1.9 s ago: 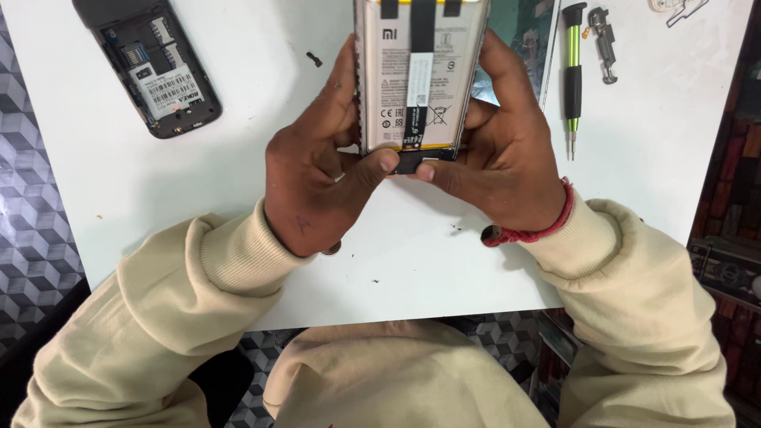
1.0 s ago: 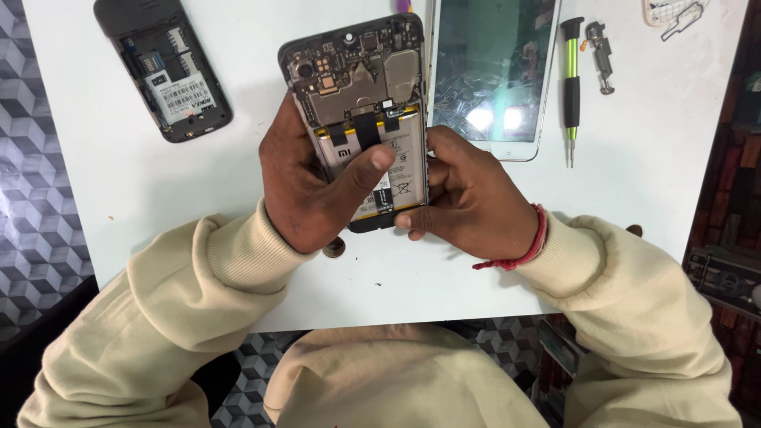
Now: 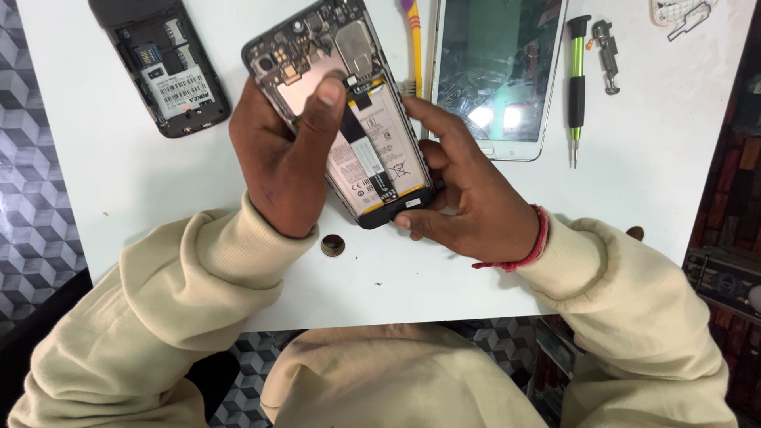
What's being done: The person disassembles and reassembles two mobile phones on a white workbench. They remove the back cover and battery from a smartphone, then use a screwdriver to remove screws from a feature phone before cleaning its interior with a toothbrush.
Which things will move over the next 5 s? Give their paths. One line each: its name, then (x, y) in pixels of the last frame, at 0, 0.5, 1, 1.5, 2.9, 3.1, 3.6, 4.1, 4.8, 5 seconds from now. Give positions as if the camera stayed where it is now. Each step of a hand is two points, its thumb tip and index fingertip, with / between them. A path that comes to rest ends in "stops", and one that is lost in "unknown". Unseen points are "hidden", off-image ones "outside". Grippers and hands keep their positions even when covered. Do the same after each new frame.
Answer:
opened Mi smartphone with exposed battery: (347, 117) (422, 76) (413, 73) (411, 70) (372, 118) (374, 129) (378, 152) (382, 176) (397, 214) (397, 214)
left hand: (327, 92)/(327, 82) (403, 181)/(399, 75) (397, 173)/(344, 42) (399, 159)/(354, 34) (342, 84)/(335, 31) (352, 95)/(344, 42) (350, 119)/(352, 67) (344, 126)/(374, 76) (346, 158)/(402, 90) (346, 155)/(403, 90)
right hand: (400, 220)/(409, 101) (429, 177)/(490, 57) (436, 151)/(480, 53) (452, 134)/(469, 48) (419, 177)/(434, 116) (420, 179)/(430, 142) (430, 219)/(423, 213) (414, 252)/(420, 250) (445, 150)/(407, 151) (435, 152)/(404, 159)

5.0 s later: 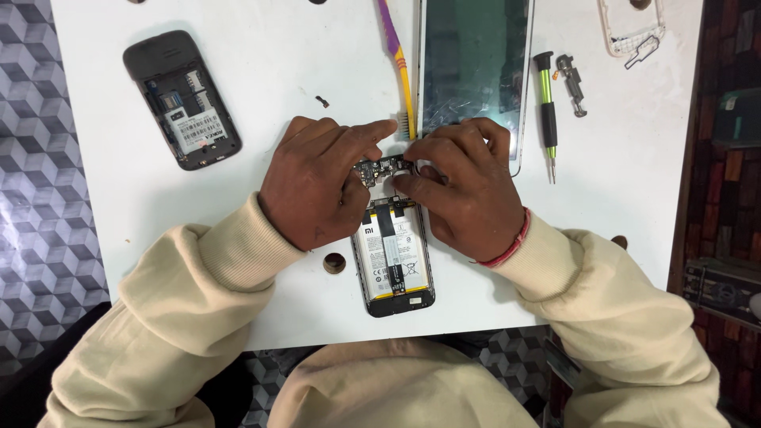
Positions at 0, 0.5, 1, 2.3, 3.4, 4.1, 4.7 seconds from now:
left hand: (343, 183)/(388, 124) (353, 180)/(382, 161) (355, 180)/(378, 169) (343, 181)/(362, 166) (345, 183)/(360, 161) (357, 195)/(371, 151) (369, 196)/(374, 149)
right hand: (422, 177)/(394, 183) (413, 178)/(386, 176) (408, 183)/(387, 176) (412, 184)/(386, 178) (429, 215)/(409, 138) (436, 193)/(409, 192) (400, 204)/(406, 210)

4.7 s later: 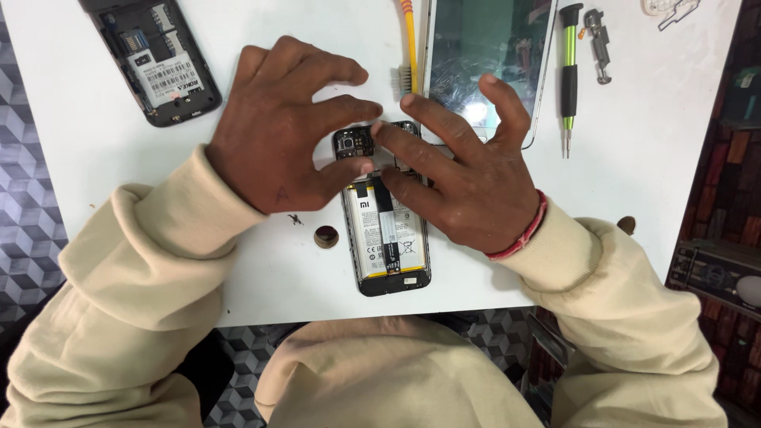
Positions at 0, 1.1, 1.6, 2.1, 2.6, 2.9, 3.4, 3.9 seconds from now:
black feature phone back housing with label: (155, 55) (155, 55) (155, 55) (155, 55) (155, 55) (146, 9) (239, 92) (239, 92)
left hand: (363, 169)/(370, 115) (359, 165)/(372, 118) (360, 162)/(374, 112) (328, 98)/(346, 74) (241, 44)/(226, 1) (220, 61)/(199, 3) (190, 62)/outside (307, 112)/(321, 98)
right hand: (397, 179)/(403, 186) (390, 237)/(376, 232) (416, 181)/(384, 191) (491, 121)/(497, 84) (459, 117)/(470, 69) (484, 89)/(491, 50) (451, 132)/(436, 111) (521, 97)/(526, 61)

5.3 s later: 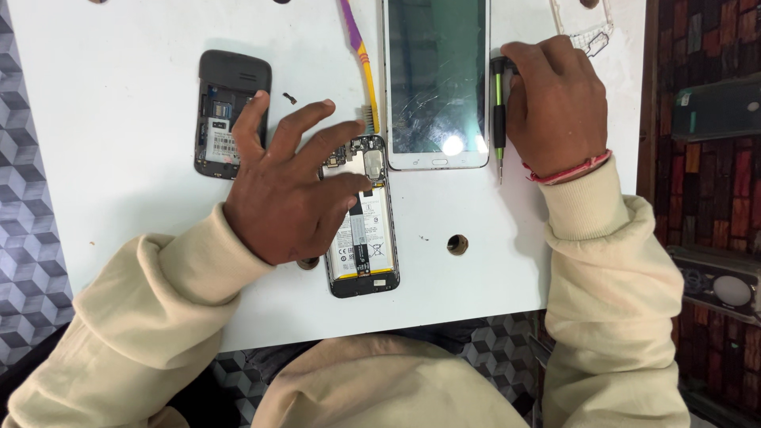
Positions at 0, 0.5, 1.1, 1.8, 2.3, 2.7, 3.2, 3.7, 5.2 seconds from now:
opened Mi smartphone with exposed battery: (361, 215) (361, 215) (361, 215) (361, 215) (361, 215) (361, 215) (361, 215) (361, 215) (345, 198)
black feature phone back housing with label: (231, 114) (231, 114) (231, 114) (231, 114) (231, 114) (250, 104) (284, 112) (277, 107) (253, 106)
small grey metal phone part: hidden (522, 74) (517, 72) (444, 120) (444, 134) (442, 126) (461, 128) (494, 182) hidden
left hand: (347, 202)/(361, 193) (352, 202)/(361, 189) (352, 200)/(360, 185) (359, 217)/(361, 187) (264, 133)/(271, 99) (262, 129)/(234, 59) (253, 151)/(296, 66) (260, 152)/(297, 94) (258, 131)/(243, 66)
right hand: (531, 81)/(512, 55) (532, 70)/(524, 38) (524, 71)/(524, 46) (458, 117)/(444, 112) (460, 129)/(461, 132) (461, 129)/(450, 121) (468, 126)/(469, 120) (526, 160)/(530, 164) (394, 222)/(357, 219)

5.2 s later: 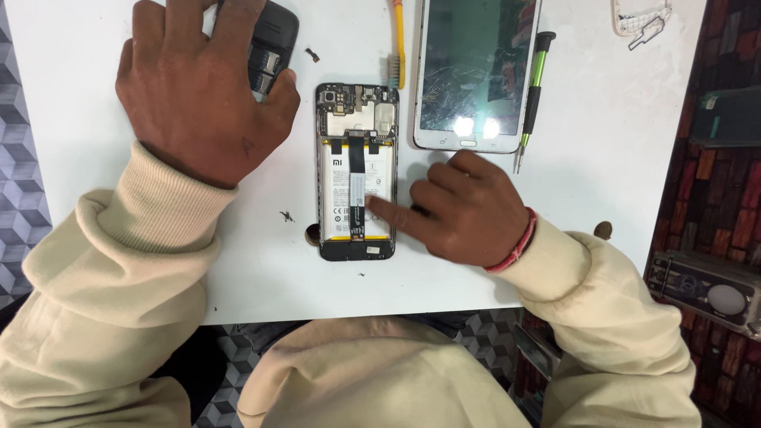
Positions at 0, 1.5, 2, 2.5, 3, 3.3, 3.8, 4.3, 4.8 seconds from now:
opened Mi smartphone with exposed battery: (357, 172) (347, 71) (348, 54) (339, 59) stops
black feature phone back housing with label: (264, 57) (259, 59) (293, 91) (306, 131) (334, 228) (343, 229) (384, 206) (391, 208) (386, 215)
left hand: (264, 88)/(251, 6) (256, 82)/(244, 6) (289, 118)/(283, 38) (313, 157)/(290, 93) (378, 197)/(318, 141) (371, 174)/(313, 160) (330, 199)/(346, 154) (349, 239)/(390, 161) (365, 249)/(367, 162)
right hand: (408, 202)/(369, 197) (433, 190)/(385, 162) (437, 192)/(382, 143) (431, 194)/(386, 156) (435, 194)/(392, 176) (392, 268)/(360, 259) (433, 212)/(418, 205) (450, 192)/(419, 176) (399, 236)/(413, 173)

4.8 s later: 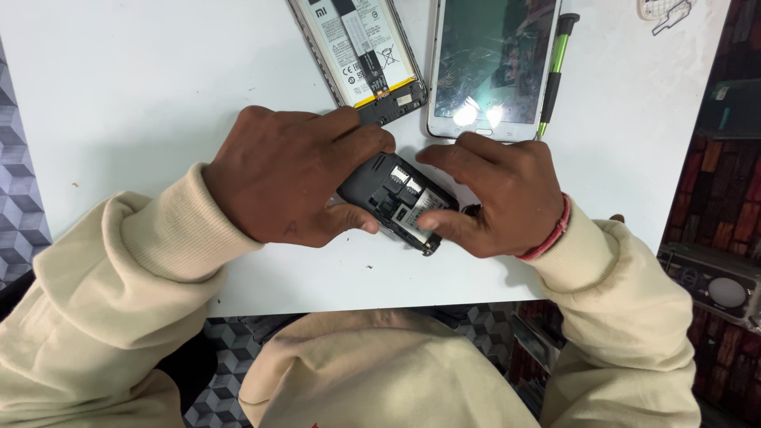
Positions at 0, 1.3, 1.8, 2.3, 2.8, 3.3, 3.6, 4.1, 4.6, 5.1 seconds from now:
black feature phone back housing with label: (398, 202) (405, 173) (362, 104) (343, 71) (349, 79) stops
small grey metal phone part: hidden (473, 187) (454, 187) (463, 188) (438, 204) (426, 233) (426, 233) (421, 220) (415, 204) (416, 205)
left hand: (375, 237)/(379, 146) (365, 218)/(366, 141) (332, 152)/(316, 79) (319, 124)/(290, 43) (321, 127)/(303, 33) (321, 114)/(298, 35) (355, 151)/(351, 132) (390, 229)/(401, 218) (387, 205)/(390, 199) (386, 204)/(392, 202)
right hand: (412, 224)/(426, 158) (485, 190)/(478, 178) (468, 209)/(472, 183) (485, 192)/(475, 179) (461, 208)/(449, 193) (452, 238)/(432, 235) (446, 243)/(429, 237) (443, 249)/(432, 235) (450, 247)/(432, 221) (447, 247)/(446, 229)

